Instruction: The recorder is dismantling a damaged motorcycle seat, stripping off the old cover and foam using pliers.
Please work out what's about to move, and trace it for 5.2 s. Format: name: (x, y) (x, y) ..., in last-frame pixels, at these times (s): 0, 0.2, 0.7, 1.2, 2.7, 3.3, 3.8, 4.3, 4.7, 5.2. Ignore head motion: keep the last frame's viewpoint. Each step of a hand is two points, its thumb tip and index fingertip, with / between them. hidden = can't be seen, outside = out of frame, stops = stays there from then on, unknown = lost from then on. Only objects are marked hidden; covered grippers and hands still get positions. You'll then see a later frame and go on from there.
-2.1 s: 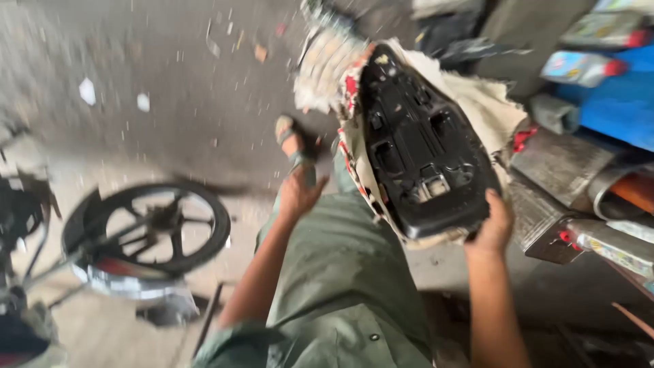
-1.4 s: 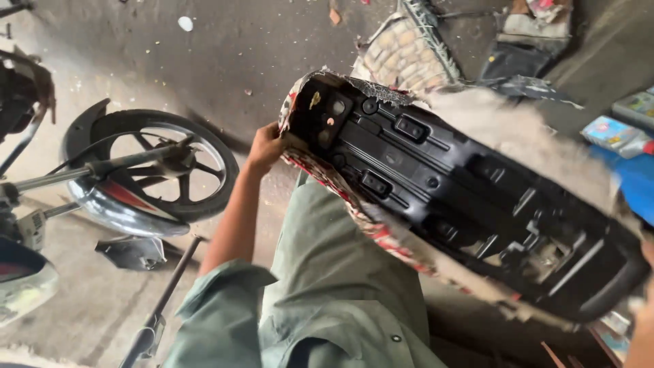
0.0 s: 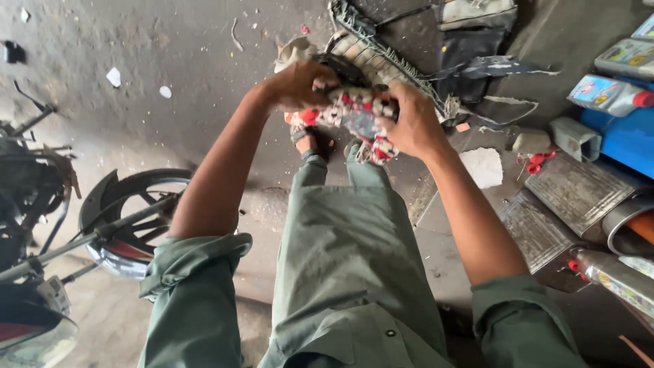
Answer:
black motorcycle seat base with torn cover: (353, 110) (363, 98) (363, 92) (381, 92) (361, 91) (371, 85) (375, 85) (366, 57) (354, 130) (367, 142)
left hand: (329, 105)/(336, 82) (343, 78)/(342, 61) (337, 88)/(338, 81) (413, 45)/(385, 48) (384, 24)/(351, 49) (381, 39)/(345, 70) (383, 24)/(349, 56) outside (321, 76)/(295, 104) (324, 73)/(315, 116)
right hand: (378, 123)/(388, 103) (388, 93)/(405, 73) (391, 90)/(391, 93) (365, 94)/(377, 95) (331, 107)/(344, 129) (343, 82)/(346, 102) (352, 76)/(353, 109) (322, 205)/(327, 193) (356, 170)/(379, 130) (339, 174)/(340, 163)

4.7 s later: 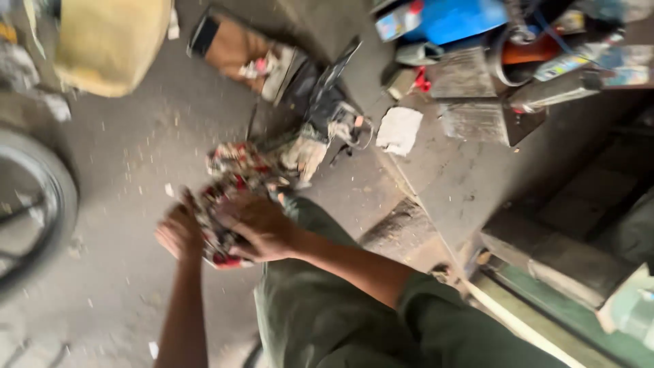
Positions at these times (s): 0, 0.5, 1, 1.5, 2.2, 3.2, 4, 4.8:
black motorcycle seat base with torn cover: (230, 210) (255, 204) (239, 208) (214, 187) (187, 207) (133, 202) (131, 209) (140, 197)
left hand: (184, 188)/(187, 215) (180, 187)/(200, 216) (171, 186)/(168, 204) (150, 146)/(141, 155) (120, 154)/(125, 159) (146, 237)/(117, 217) (79, 208)/(89, 203) (66, 194)/(79, 205)
right hand: (236, 245)/(224, 211) (241, 248)/(237, 239) (220, 266)/(228, 267) (202, 253)/(210, 248) (203, 288)/(220, 285) (170, 215)/(170, 195) (150, 242)/(155, 226) (135, 241)/(165, 250)

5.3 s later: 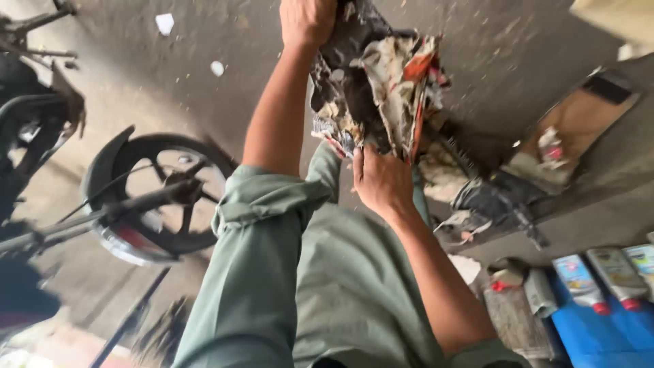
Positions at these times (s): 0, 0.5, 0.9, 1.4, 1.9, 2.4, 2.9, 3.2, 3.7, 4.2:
black motorcycle seat base with torn cover: (370, 84) (348, 64) (339, 56) (339, 40) (362, 56) (367, 56) (340, 61) (353, 51) (348, 32) (350, 22)
right hand: (352, 149)/(362, 162) (340, 156)/(354, 160) (286, 114)/(310, 78) (305, 107)/(322, 84) (300, 99)/(316, 91) (312, 127)/(322, 120) (379, 211)/(376, 209) (386, 171)/(403, 133) (315, 99)/(328, 89) (325, 89)/(329, 97)

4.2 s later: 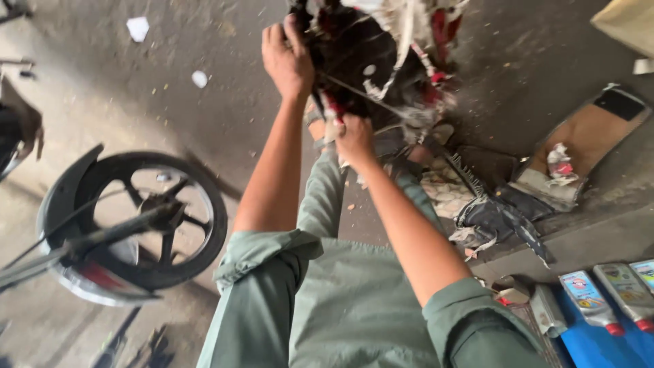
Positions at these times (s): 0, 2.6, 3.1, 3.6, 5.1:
black motorcycle seat base with torn cover: (376, 59) (387, 106) (384, 114) (384, 123) (498, 238)
right hand: (341, 122)/(343, 129) (354, 133)/(362, 136) (351, 153)/(358, 162) (409, 202)/(422, 198) (550, 215)/(637, 197)

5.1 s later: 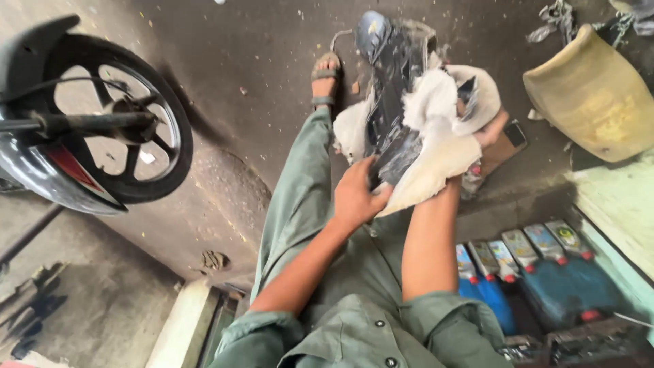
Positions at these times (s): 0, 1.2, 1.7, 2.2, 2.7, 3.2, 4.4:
black motorcycle seat base with torn cover: (409, 118) (298, 7) outside outside outside outside (367, 36)
left hand: (387, 189)/(373, 160) (274, 31)/outside outside (239, 6)/(222, 9) outside outside outside
right hand: (442, 94)/(481, 90) (324, 20)/(324, 9) outside outside outside outside outside

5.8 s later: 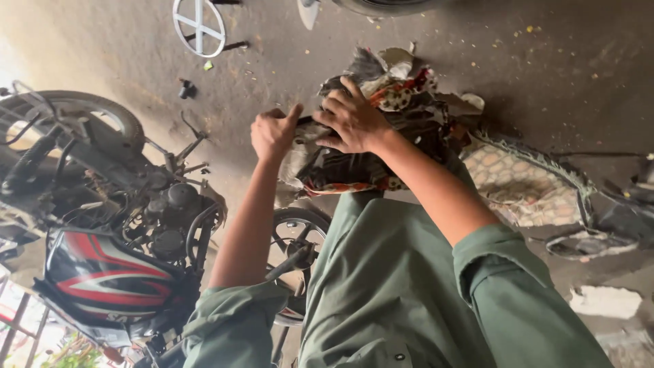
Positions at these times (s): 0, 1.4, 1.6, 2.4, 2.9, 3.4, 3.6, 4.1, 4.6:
black motorcycle seat base with torn cover: (368, 143) (361, 143) (369, 145) (379, 127) (362, 113) (370, 124) (367, 126) (364, 130) (370, 134)
left hand: (300, 105)/(286, 120) (291, 122)/(286, 132) (294, 121)/(288, 128) (303, 102)/(296, 115) (292, 103)/(288, 112) (292, 96)/(283, 110) (292, 100)/(286, 117) (302, 116)/(299, 127) (310, 117)/(310, 123)
right hand: (316, 142)/(319, 111) (342, 164)/(344, 188) (341, 210)/(348, 234) (497, 215)/(519, 195) (313, 122)/(325, 139) (329, 231)/(331, 238) (403, 205)/(410, 201) (350, 113)/(332, 110) (354, 173)/(363, 176)

